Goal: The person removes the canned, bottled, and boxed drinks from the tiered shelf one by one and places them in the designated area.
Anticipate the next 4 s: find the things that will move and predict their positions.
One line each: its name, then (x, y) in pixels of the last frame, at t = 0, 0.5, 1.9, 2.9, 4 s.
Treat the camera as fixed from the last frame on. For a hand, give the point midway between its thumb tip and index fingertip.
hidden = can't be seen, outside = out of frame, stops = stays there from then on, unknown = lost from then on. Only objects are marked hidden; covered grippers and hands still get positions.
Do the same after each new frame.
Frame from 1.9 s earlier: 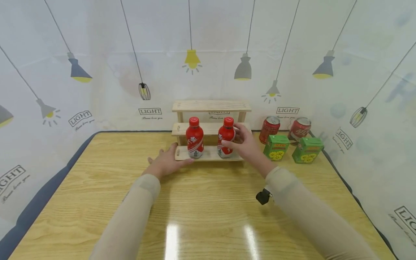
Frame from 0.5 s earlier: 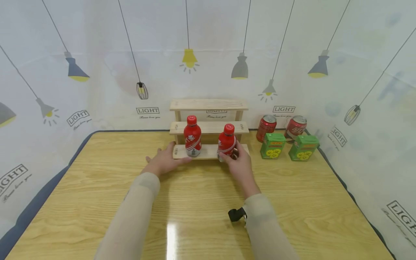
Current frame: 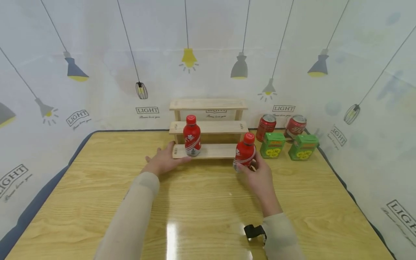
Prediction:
red plastic drink bottle: (244, 153) (269, 162) (317, 165) (319, 165) hidden
right hand: (242, 154) (265, 161) (310, 163) (311, 164) unknown

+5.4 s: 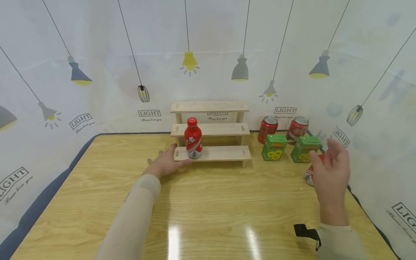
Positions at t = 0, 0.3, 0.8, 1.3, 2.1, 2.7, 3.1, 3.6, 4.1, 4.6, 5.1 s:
red plastic drink bottle: (193, 139) (193, 139) (193, 139) (193, 139) (196, 141) (203, 145) (212, 149) (233, 155) (261, 158) (284, 164) (289, 165)
right hand: (314, 143) (267, 127) (205, 125) (195, 138) (197, 141) (203, 145) (211, 149) (231, 155) (257, 158) (280, 163) (285, 163)

